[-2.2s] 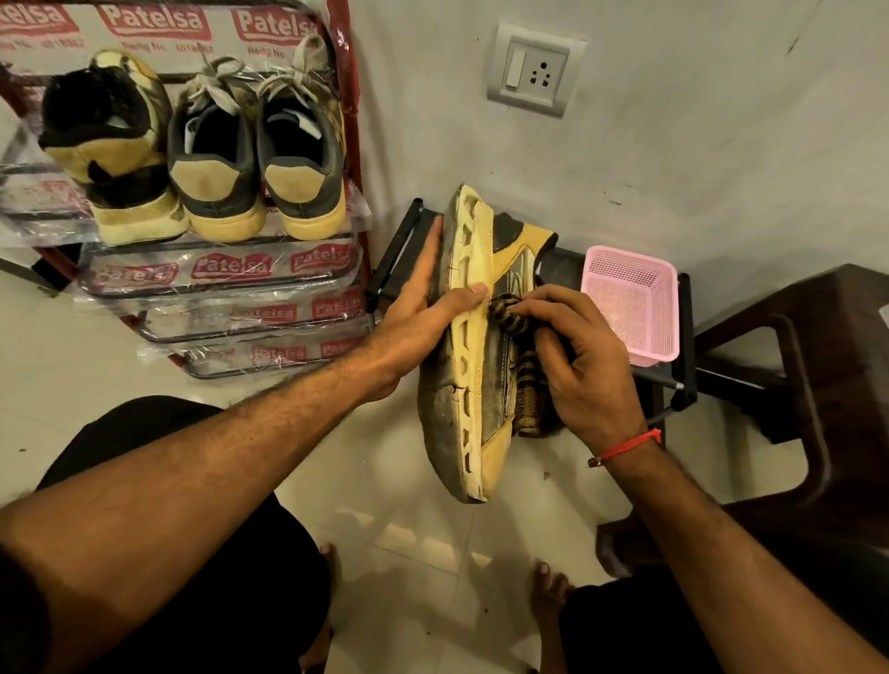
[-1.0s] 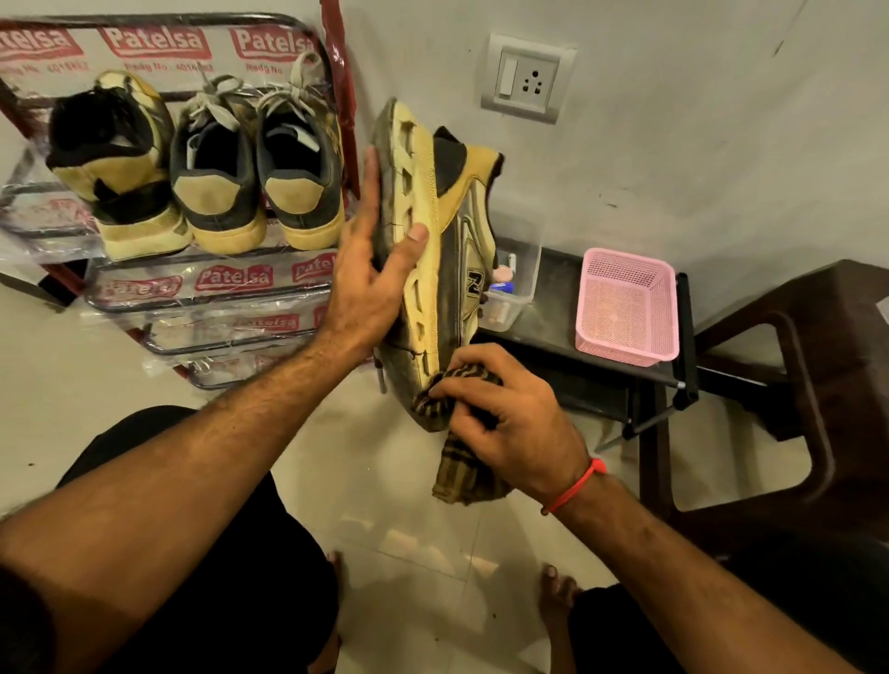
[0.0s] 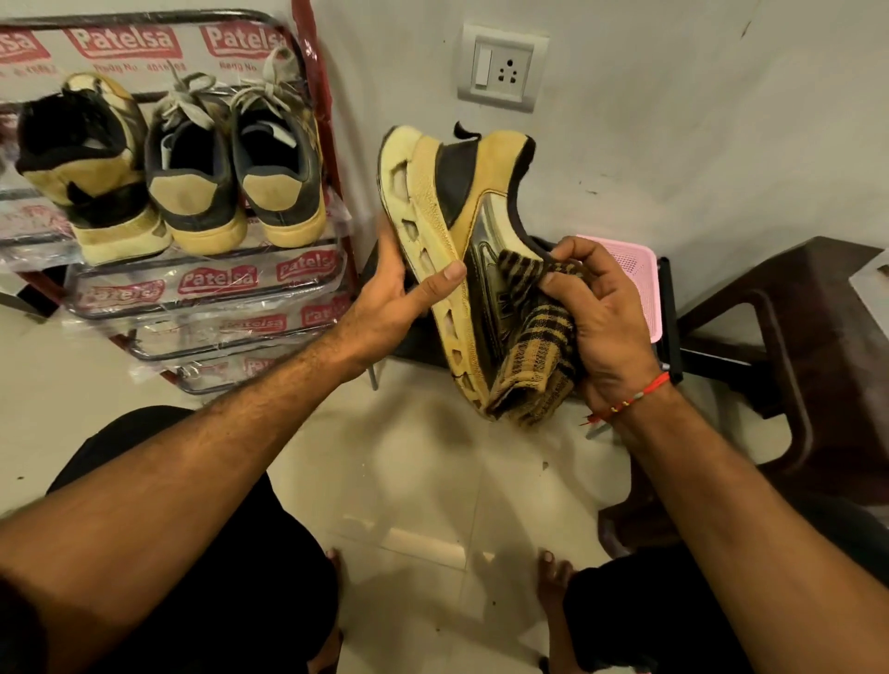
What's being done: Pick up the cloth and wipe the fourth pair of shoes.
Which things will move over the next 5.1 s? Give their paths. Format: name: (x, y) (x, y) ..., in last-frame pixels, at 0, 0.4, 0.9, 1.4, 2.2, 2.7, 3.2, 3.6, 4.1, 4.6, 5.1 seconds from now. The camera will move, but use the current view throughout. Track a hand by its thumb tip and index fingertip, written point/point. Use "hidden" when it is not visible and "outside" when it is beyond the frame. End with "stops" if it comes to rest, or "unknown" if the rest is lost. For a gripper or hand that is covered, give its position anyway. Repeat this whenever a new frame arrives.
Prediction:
yellow and grey sneaker with black laces: (465, 257) (529, 271) (526, 233) (436, 294) (460, 396) (474, 406) (473, 401) (470, 401) (454, 411) (445, 405) (442, 387)
brown and black checked cloth: (536, 341) (562, 316) (584, 303) (534, 372) (482, 374) (519, 340) (503, 353) (493, 358) (452, 407) (464, 471) (548, 348)
left hand: (468, 275)/(409, 193) (498, 306)/(458, 246) (460, 261)/(427, 211) (373, 204)/(384, 224) (448, 256)/(431, 304) (456, 262)/(431, 312) (451, 253)/(420, 307) (456, 258)/(419, 306) (463, 267)/(420, 309) (455, 267)/(414, 308) (426, 242)/(404, 288)
right hand: (542, 276)/(551, 255) (591, 259)/(570, 249) (603, 243)/(591, 240) (521, 308)/(512, 301) (475, 338)/(460, 310) (508, 307)/(498, 278) (483, 347)/(464, 322) (471, 365)/(456, 339) (437, 405)/(418, 384) (444, 465)/(424, 451) (535, 299)/(525, 281)

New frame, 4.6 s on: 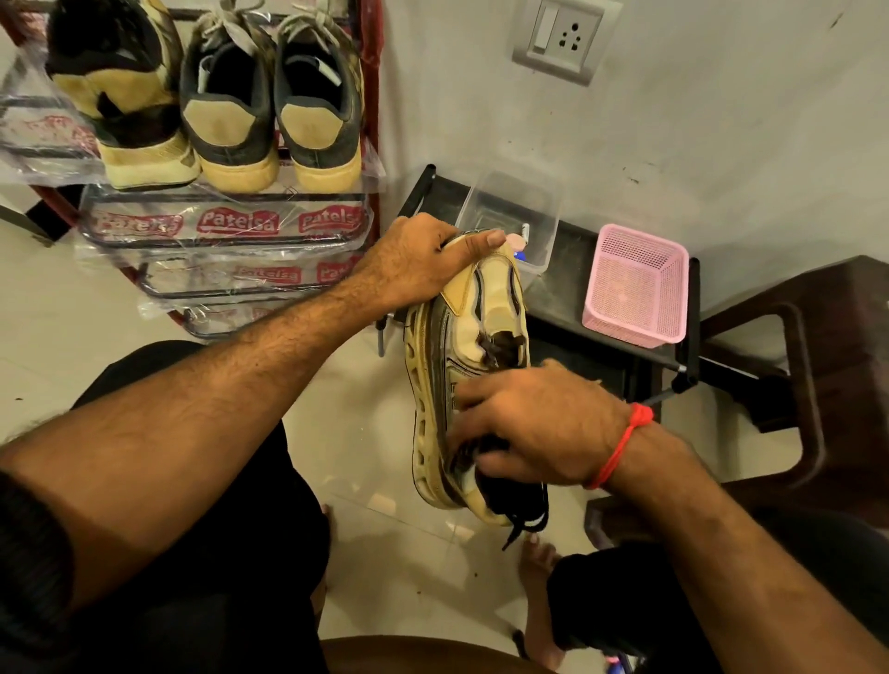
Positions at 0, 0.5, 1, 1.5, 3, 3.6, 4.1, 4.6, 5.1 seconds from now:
yellow and grey sneaker with black laces: (469, 378) (468, 359) (467, 357) (527, 254) (507, 281) (527, 289) (535, 271) (526, 287) (530, 278)
brown and black checked cloth: (486, 445) (588, 332) (550, 373) (613, 306) (503, 333) (581, 328) (486, 342) (584, 330) (570, 316)
left hand: (499, 236)/(449, 274) (473, 206)/(441, 252) (465, 190)/(434, 251) (475, 167)/(481, 210) (483, 260)/(492, 215) (478, 238)/(507, 243) (475, 232)/(504, 241) (471, 231)/(498, 239) (462, 231)/(487, 239)
right hand: (467, 437)/(446, 421) (583, 279)/(575, 259) (505, 390)/(505, 277) (603, 267)/(604, 214) (512, 331)/(494, 302) (562, 299)/(547, 265) (491, 358)/(471, 335) (576, 283)/(581, 247) (546, 311)/(567, 245)

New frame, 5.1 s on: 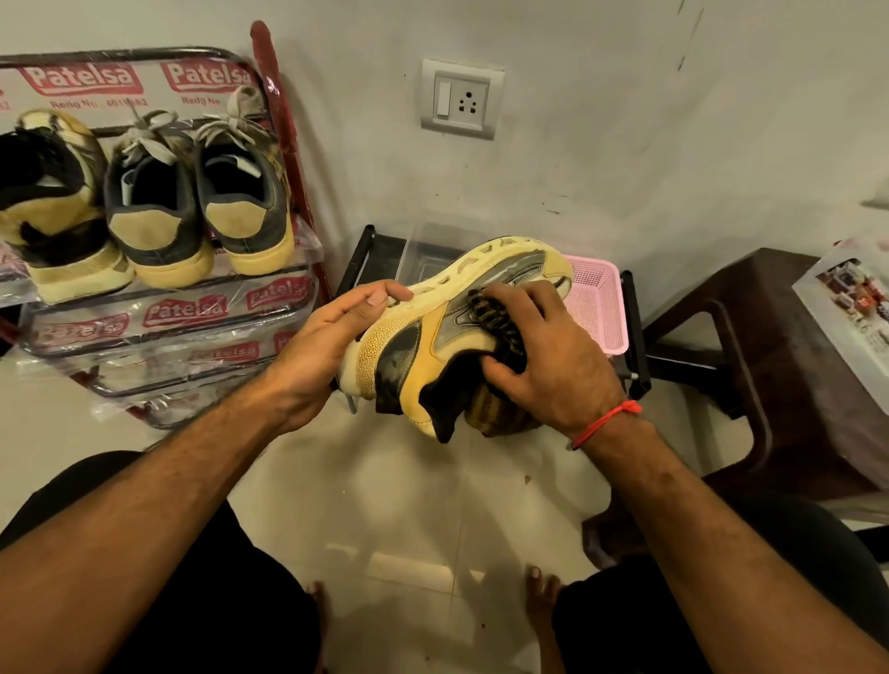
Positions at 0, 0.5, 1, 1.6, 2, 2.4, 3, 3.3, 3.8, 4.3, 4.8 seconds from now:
yellow and grey sneaker with black laces: (456, 327) (441, 353) (417, 347) (422, 406) (401, 392) (413, 409) (391, 380) (401, 406) (408, 437) (392, 472) (430, 365)
brown and black checked cloth: (500, 354) (499, 371) (447, 404) (439, 383) (427, 419) (424, 388) (413, 423) (443, 386) (453, 406) (459, 455) (504, 377)
left hand: (383, 296)/(409, 299) (451, 353)/(428, 306) (404, 298)/(406, 276) (374, 295)/(398, 276) (360, 277)/(374, 264) (381, 286)/(396, 276) (361, 272)/(372, 263) (383, 277)/(394, 272) (388, 296)/(395, 286) (428, 350)/(431, 327) (435, 348)/(434, 307)
right hand: (477, 354)/(485, 290) (494, 330)/(498, 300) (445, 347)/(455, 326) (427, 332)/(416, 293) (401, 400)/(390, 362) (412, 385)/(405, 360) (398, 423)/(389, 402) (421, 363)/(413, 335) (413, 381)/(404, 326) (414, 440)/(391, 394) (478, 341)/(473, 317)

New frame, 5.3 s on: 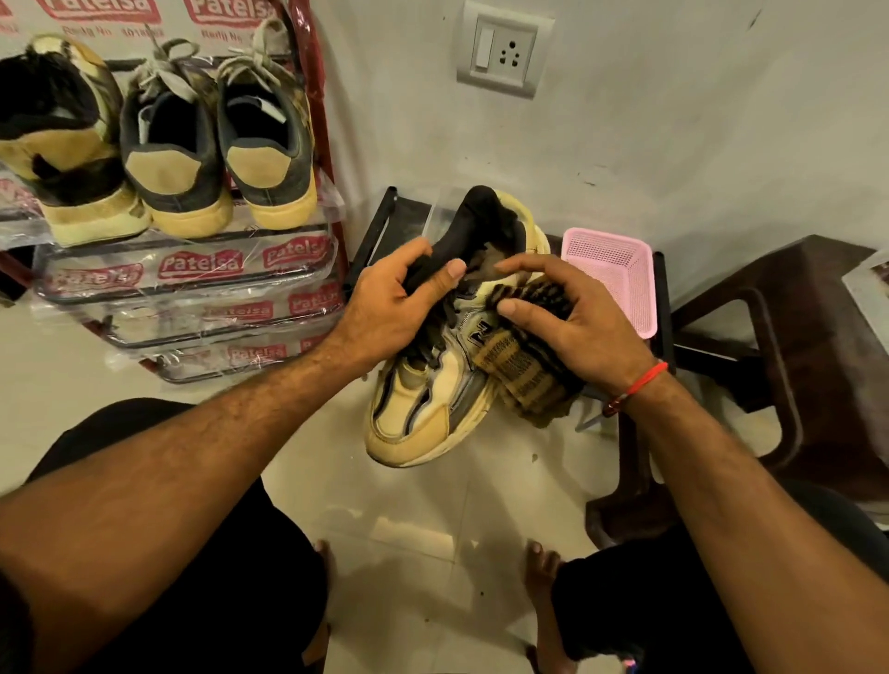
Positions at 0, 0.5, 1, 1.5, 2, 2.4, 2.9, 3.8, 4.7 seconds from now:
yellow and grey sneaker with black laces: (447, 341) (415, 335) (416, 340) (428, 331) (426, 330) (423, 320) (418, 328) (440, 369) (439, 372)
brown and black checked cloth: (528, 350) (431, 359) (442, 350) (502, 306) (495, 323) (506, 319) (447, 379) (437, 381) (527, 361)
left hand: (457, 261)/(437, 280) (414, 221)/(404, 253) (428, 226)/(412, 260) (423, 218)/(413, 248) (418, 216)/(404, 252) (400, 212)/(393, 242) (414, 218)/(400, 250) (459, 263)/(436, 285) (472, 273)/(447, 294)
right hand: (507, 299)/(509, 262) (418, 384)/(403, 338) (440, 358)/(432, 322) (487, 310)/(483, 279) (465, 354)/(455, 329) (478, 341)/(472, 315) (435, 396)/(418, 366) (431, 372)/(420, 332) (501, 352)/(504, 315)

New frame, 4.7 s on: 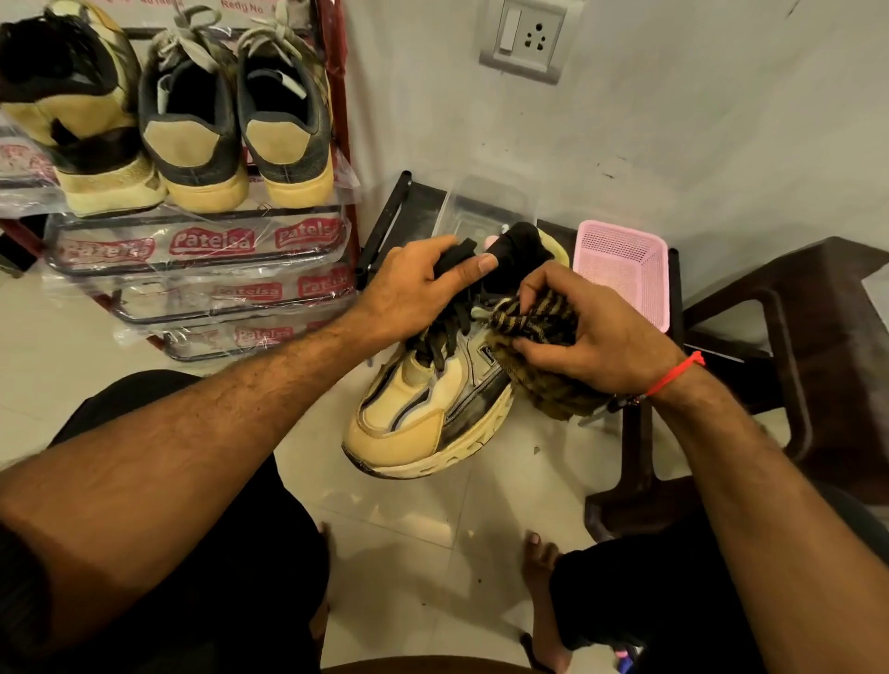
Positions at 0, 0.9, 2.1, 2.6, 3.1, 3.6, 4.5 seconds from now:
yellow and grey sneaker with black laces: (451, 359) (514, 392) (440, 345) (463, 358) (446, 348) (428, 317) (441, 353)
brown and black checked cloth: (542, 350) (570, 332) (475, 329) (489, 325) (510, 376) (469, 347) (479, 384)
left hand: (489, 259)/(462, 280) (511, 368)/(503, 360) (460, 248)/(425, 284) (475, 252)/(432, 286) (459, 252)/(416, 280) (450, 229)/(409, 263) (466, 252)/(434, 285)
right hand: (516, 340)/(521, 303) (547, 341)/(548, 304) (460, 361)/(453, 305) (482, 341)/(475, 303) (490, 385)/(469, 358) (461, 361)/(442, 332) (476, 388)/(445, 360)

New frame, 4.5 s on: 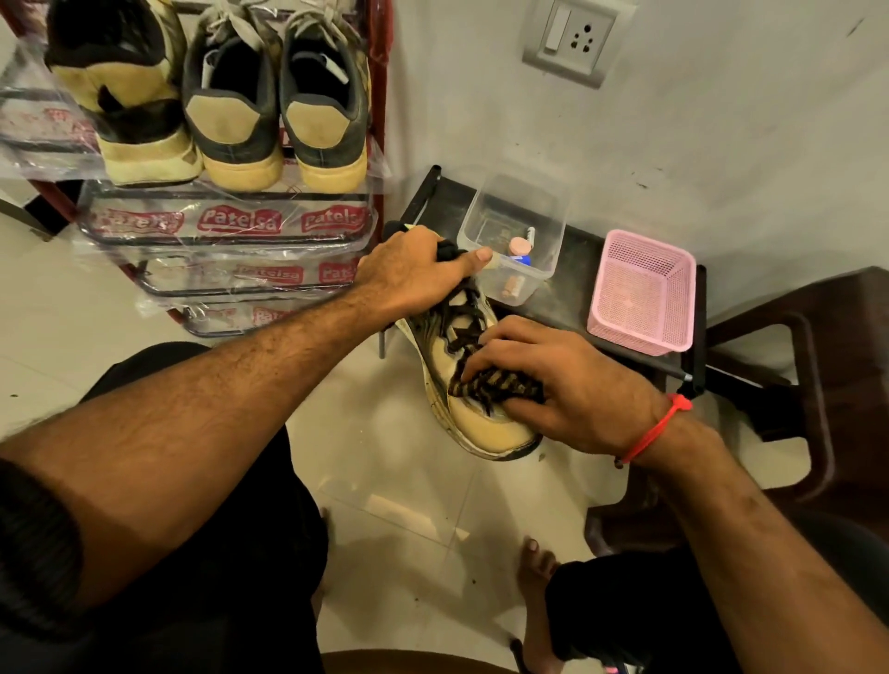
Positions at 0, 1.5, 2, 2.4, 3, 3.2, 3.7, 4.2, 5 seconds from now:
yellow and grey sneaker with black laces: (461, 350) (478, 392) (464, 381) (449, 390) (450, 373) (431, 362) (438, 358) (449, 367) (527, 363)
brown and black checked cloth: (500, 385) (487, 365) (540, 327) (533, 338) (543, 314) (487, 399) (559, 325) (572, 307) (672, 328)
left hand: (497, 251)/(460, 282) (501, 256)/(491, 298) (512, 238)/(470, 284) (511, 264)/(480, 298) (484, 246)/(463, 278) (469, 233)/(456, 263) (467, 228)/(456, 259) (485, 238)/(471, 272) (520, 324)/(482, 329)
right hand: (496, 389)/(468, 358) (477, 376)/(461, 341) (504, 342)/(497, 307) (528, 345)/(511, 315) (527, 330)/(510, 302) (489, 400)/(469, 368) (536, 338)/(527, 308) (558, 318)/(556, 283) (665, 278)/(693, 257)

